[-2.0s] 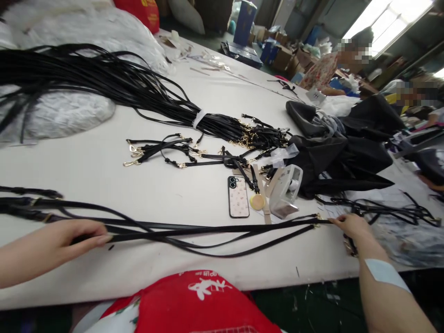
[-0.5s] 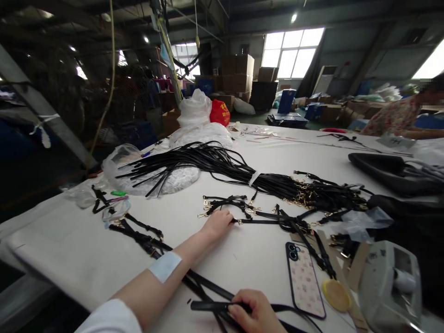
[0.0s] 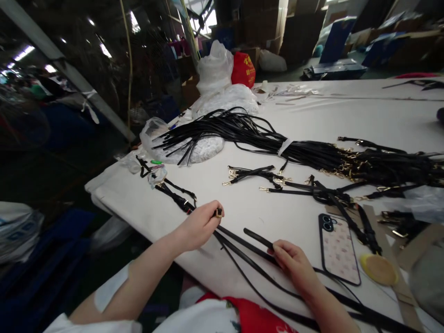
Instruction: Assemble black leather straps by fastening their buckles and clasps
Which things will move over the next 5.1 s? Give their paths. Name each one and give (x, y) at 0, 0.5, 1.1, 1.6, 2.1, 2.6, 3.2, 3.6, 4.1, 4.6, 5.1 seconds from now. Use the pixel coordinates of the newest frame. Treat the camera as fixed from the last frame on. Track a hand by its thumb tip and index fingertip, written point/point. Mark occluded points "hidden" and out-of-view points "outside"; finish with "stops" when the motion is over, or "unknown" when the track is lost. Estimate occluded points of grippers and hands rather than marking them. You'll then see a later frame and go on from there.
long black leather strap: (323, 272) (338, 280) (340, 280) (374, 321) (366, 314) (366, 314) (374, 322) (386, 331) (379, 320) (391, 326) (384, 321)
short black buckle strap with gold clasp: (216, 216) (215, 243) (223, 255) (226, 245) (230, 247) (230, 246) (236, 249) (243, 252) (246, 252) stops
left hand: (216, 216)/(221, 220) (242, 219)/(247, 236) (275, 252)/(272, 260) (274, 249)/(271, 255) (282, 247)/(278, 255) (281, 251)/(276, 257) (289, 259)/(284, 251) (294, 265)/(292, 260) (294, 266)/(291, 261) (297, 270)/(292, 264) (299, 268)/(295, 264)
right hand: (273, 246)/(270, 258) (274, 244)/(271, 255) (277, 247)/(268, 244) (341, 251)/(316, 244) (301, 247)/(294, 249) (298, 249)/(293, 251) (324, 253)/(311, 242) (333, 251)/(310, 246) (299, 255)/(295, 267) (305, 258)/(299, 269) (304, 257)/(298, 268)

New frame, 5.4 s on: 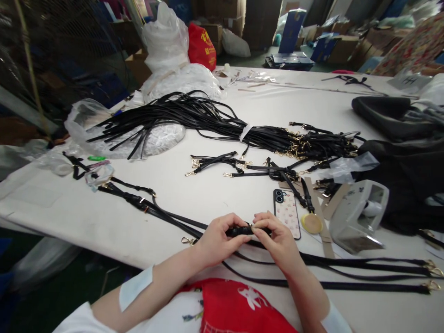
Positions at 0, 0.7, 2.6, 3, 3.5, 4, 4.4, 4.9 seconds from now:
long black leather strap: (312, 261) (312, 258) (268, 249) (309, 261) (311, 262) (310, 261) (300, 261) (301, 262)
short black buckle strap with gold clasp: (212, 238) (219, 237) (231, 239) (225, 246) (208, 239) (220, 242) (212, 242) (214, 236)
left hand: (249, 236)/(245, 231) (252, 235)/(251, 228) (253, 246)/(236, 247) (244, 241)/(232, 254) (215, 227)/(215, 243) (226, 252)/(229, 249) (225, 257)/(230, 247) (228, 247)/(232, 239)
right hand: (255, 230)/(253, 232) (256, 229)/(255, 236) (251, 248)/(246, 240) (247, 249)/(249, 247) (251, 248)/(254, 246) (245, 258)/(236, 238) (235, 244)/(233, 257) (237, 240)/(240, 258)

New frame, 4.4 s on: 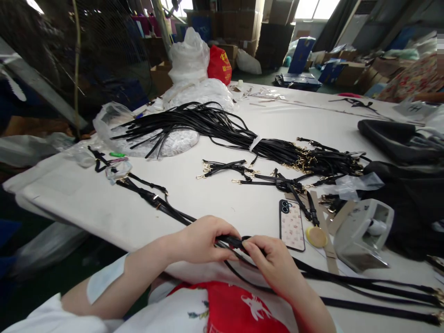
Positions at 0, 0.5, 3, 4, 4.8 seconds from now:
long black leather strap: (305, 269) (305, 268) (231, 239) (257, 238) (257, 238)
short black buckle strap with gold clasp: (222, 241) (225, 236) (145, 181) (138, 188) (138, 188)
left hand: (235, 256)/(239, 248) (239, 246)/(242, 240) (135, 160)/(122, 174) (235, 202)/(237, 192) (231, 200)/(236, 192)
right hand: (245, 244)/(241, 258) (247, 241)/(248, 260) (243, 246)/(242, 247) (271, 192)/(269, 190) (276, 163)/(276, 167)

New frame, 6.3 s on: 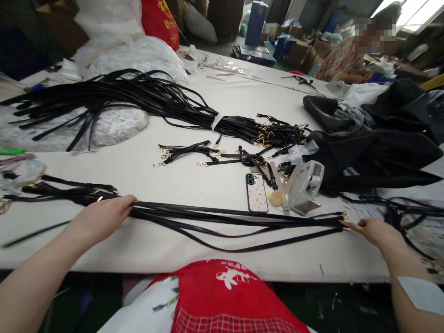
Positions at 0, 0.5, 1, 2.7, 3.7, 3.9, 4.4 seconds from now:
long black leather strap: (187, 214) (219, 219) (234, 224) (227, 208) (244, 218) (247, 221) (269, 226)
short black buckle strap with gold clasp: (180, 153) (180, 153) (180, 153) (163, 125) (164, 198) (156, 202) (174, 227)
right hand: (343, 222)/(359, 232) (359, 200)/(364, 201) (195, 222)/(190, 221) (209, 204)/(208, 212) (217, 201)/(213, 212) (217, 202)/(213, 212) (210, 218)/(208, 198)

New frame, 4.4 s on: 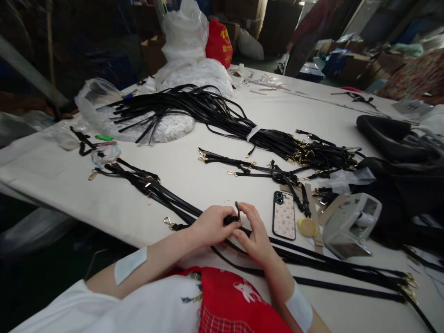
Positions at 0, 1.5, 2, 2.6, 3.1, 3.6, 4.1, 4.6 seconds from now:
long black leather strap: (298, 257) (295, 253) (297, 255) (305, 255) (311, 256) (323, 255) (298, 250) (296, 251)
short black buckle strap with gold clasp: (198, 225) (201, 222) (206, 222) (211, 221) (215, 223) (219, 220) (213, 224) (213, 226)
left hand: (241, 224)/(238, 227) (239, 215)/(237, 218) (246, 223)/(245, 217) (246, 222)/(242, 220) (246, 225)/(248, 224) (248, 223)/(247, 221) (248, 226)/(248, 219) (250, 229)/(250, 223)
right hand: (234, 227)/(234, 206) (250, 216)/(247, 213) (270, 216)/(262, 210) (260, 213)/(262, 230) (254, 219)/(251, 233) (254, 215)/(248, 227) stops

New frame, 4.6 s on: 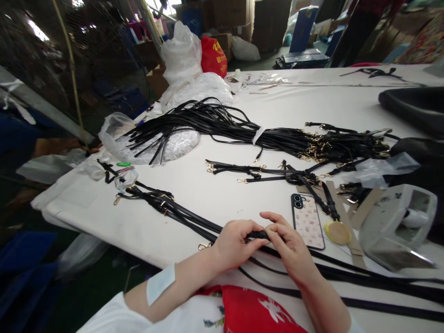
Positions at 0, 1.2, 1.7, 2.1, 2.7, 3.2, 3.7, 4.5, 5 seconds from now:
long black leather strap: (326, 268) (330, 267) (330, 265) (331, 266) (335, 272) (333, 270) (343, 275) (346, 278) (351, 279)
short black buckle strap with gold clasp: (228, 242) (227, 241) (229, 238) (227, 240) (234, 236) (241, 240) (225, 235) (231, 242) (239, 242)
left hand: (268, 243)/(267, 235) (263, 243)/(258, 238) (265, 242)/(260, 237) (266, 241)/(261, 236) (268, 242)/(263, 236) (268, 239)/(249, 243) (238, 214)/(237, 227) (247, 218)/(224, 229) (238, 261)/(238, 260)
right hand: (269, 230)/(265, 241) (263, 238)/(266, 244) (265, 235)/(266, 241) (264, 235)/(266, 244) (269, 236)/(268, 240) (264, 239)/(259, 234) (276, 235)/(278, 231) (265, 243)/(267, 239) (284, 241)/(280, 232)

